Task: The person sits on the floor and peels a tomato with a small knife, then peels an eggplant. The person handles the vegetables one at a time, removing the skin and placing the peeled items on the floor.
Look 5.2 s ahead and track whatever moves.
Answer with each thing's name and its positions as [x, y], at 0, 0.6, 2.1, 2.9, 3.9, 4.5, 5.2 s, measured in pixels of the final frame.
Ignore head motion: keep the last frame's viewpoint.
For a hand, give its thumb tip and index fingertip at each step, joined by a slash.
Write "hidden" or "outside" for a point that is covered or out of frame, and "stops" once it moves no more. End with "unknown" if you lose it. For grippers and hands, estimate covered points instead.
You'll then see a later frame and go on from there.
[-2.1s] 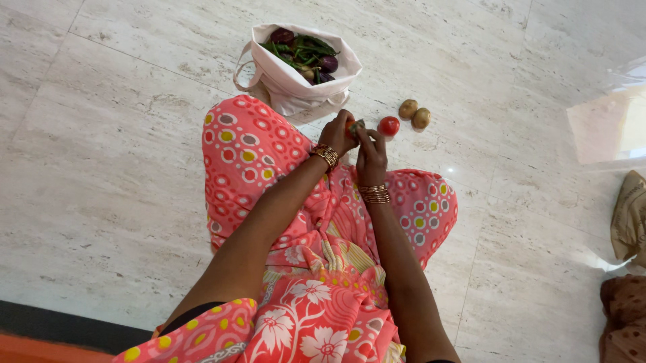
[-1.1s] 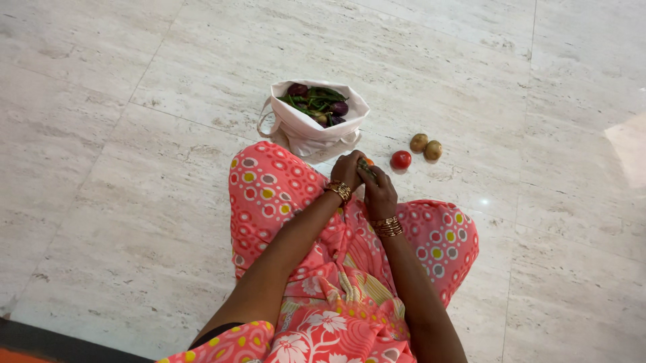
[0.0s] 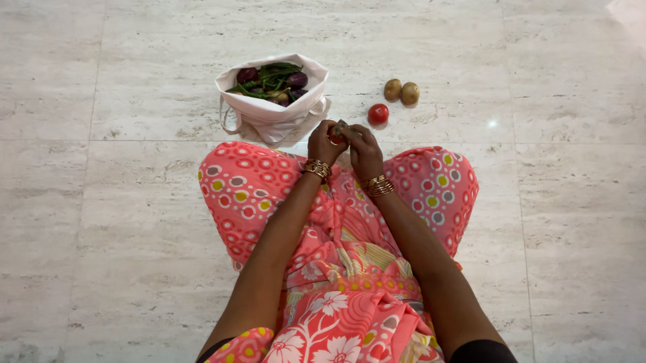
small metal peeling knife: [343, 129] [347, 132] [360, 132] [355, 140] [356, 133] [358, 131] [353, 130]
right hand: [353, 144]/[342, 129] [357, 146]/[348, 132] [363, 136]/[361, 122] [358, 137]/[353, 128] [350, 142]/[353, 123] [359, 137]/[358, 128] [356, 139]/[354, 126]

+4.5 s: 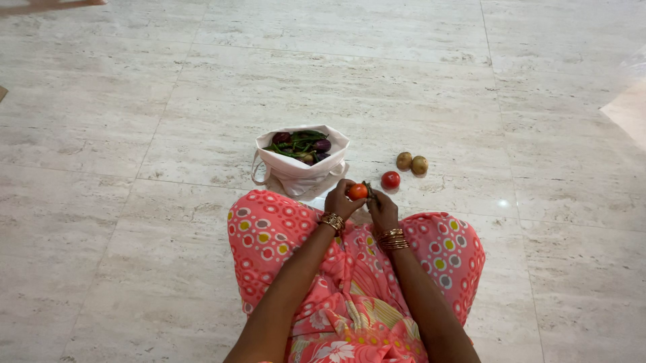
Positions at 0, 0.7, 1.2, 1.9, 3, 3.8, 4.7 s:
left hand: [367, 201]/[352, 185] [366, 198]/[354, 185] [365, 198]/[356, 183] [364, 198]/[356, 184] [368, 196]/[357, 178] [375, 195]/[365, 181] [370, 189]/[358, 178]

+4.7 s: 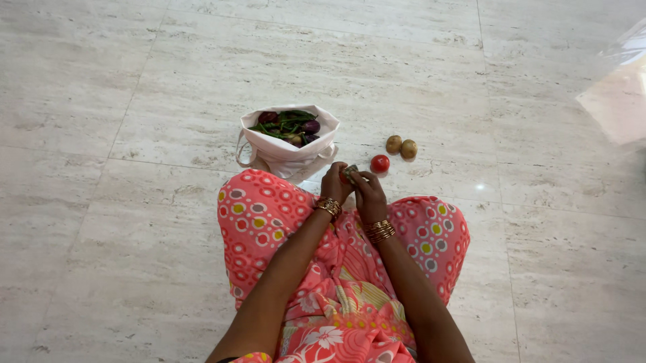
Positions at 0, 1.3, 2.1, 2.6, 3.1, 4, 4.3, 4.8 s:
orange-red tomato: hidden [347, 169] [347, 170] [345, 173] [350, 175] [351, 178] [348, 180] [356, 178]
small metal peeling knife: [351, 173] [360, 171] [362, 180] [346, 171] [363, 183] [367, 183] [360, 179] [367, 184]
right hand: [357, 186]/[355, 173] [360, 177]/[359, 165] [359, 179]/[357, 170] [354, 185]/[346, 173] [362, 184]/[361, 176] [367, 186]/[366, 178] [360, 186]/[361, 176] [370, 183]/[366, 179]

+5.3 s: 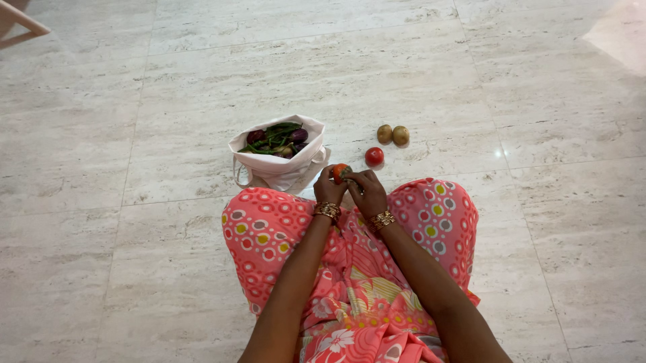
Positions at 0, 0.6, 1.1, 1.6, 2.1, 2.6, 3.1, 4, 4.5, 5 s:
right hand: [351, 183]/[347, 174] [356, 176]/[355, 168] [363, 172]/[359, 170] [344, 189]/[341, 177] [355, 173]/[353, 170] [345, 181]/[343, 170] [350, 177]/[351, 169] [356, 170]/[354, 167] [339, 185]/[337, 175] [353, 178]/[352, 171]

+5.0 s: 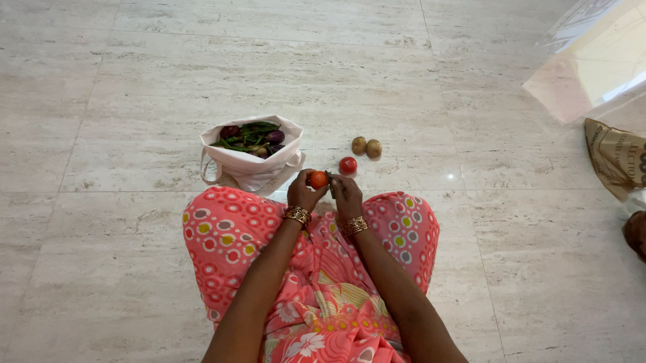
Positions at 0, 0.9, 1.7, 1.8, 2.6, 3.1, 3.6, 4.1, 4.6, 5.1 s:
right hand: [334, 182]/[332, 175] [330, 189]/[324, 178] [334, 187]/[329, 175] [329, 193]/[320, 181] [330, 193]/[323, 181] [334, 189]/[332, 180] [330, 197]/[325, 184] [337, 192]/[335, 181] [336, 192]/[332, 179] [333, 196]/[326, 184]

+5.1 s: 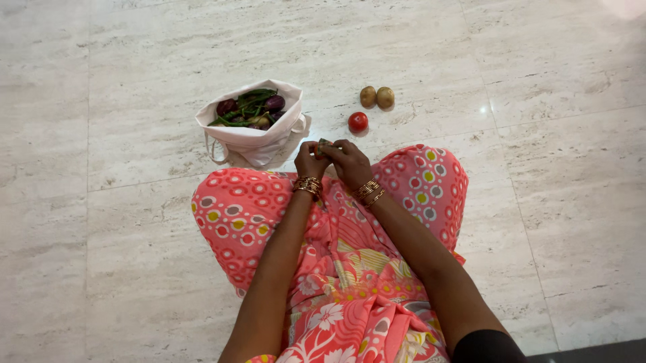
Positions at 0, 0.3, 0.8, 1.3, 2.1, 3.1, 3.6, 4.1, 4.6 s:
orange-red tomato: [320, 151] [323, 150] [327, 147] [326, 148] [321, 145] [326, 145] [321, 136] [327, 132] [326, 129]
small metal peeling knife: [327, 145] [325, 139] [331, 140] [333, 143] [322, 144] [324, 139] [319, 140] [341, 131] [316, 129]
left hand: [332, 153]/[317, 146] [334, 153]/[319, 144] [338, 154]/[323, 143] [337, 153]/[322, 143] [333, 150]/[320, 142] [336, 152]/[322, 138] [332, 141]/[318, 130] [335, 141]/[321, 126] [337, 136]/[322, 121]
right hand: [334, 158]/[324, 147] [334, 151]/[324, 140] [338, 145]/[330, 135] [339, 146]/[331, 137] [331, 151]/[320, 142] [331, 145]/[322, 135] [327, 151]/[315, 140] [343, 135]/[338, 124] [330, 139]/[315, 128]

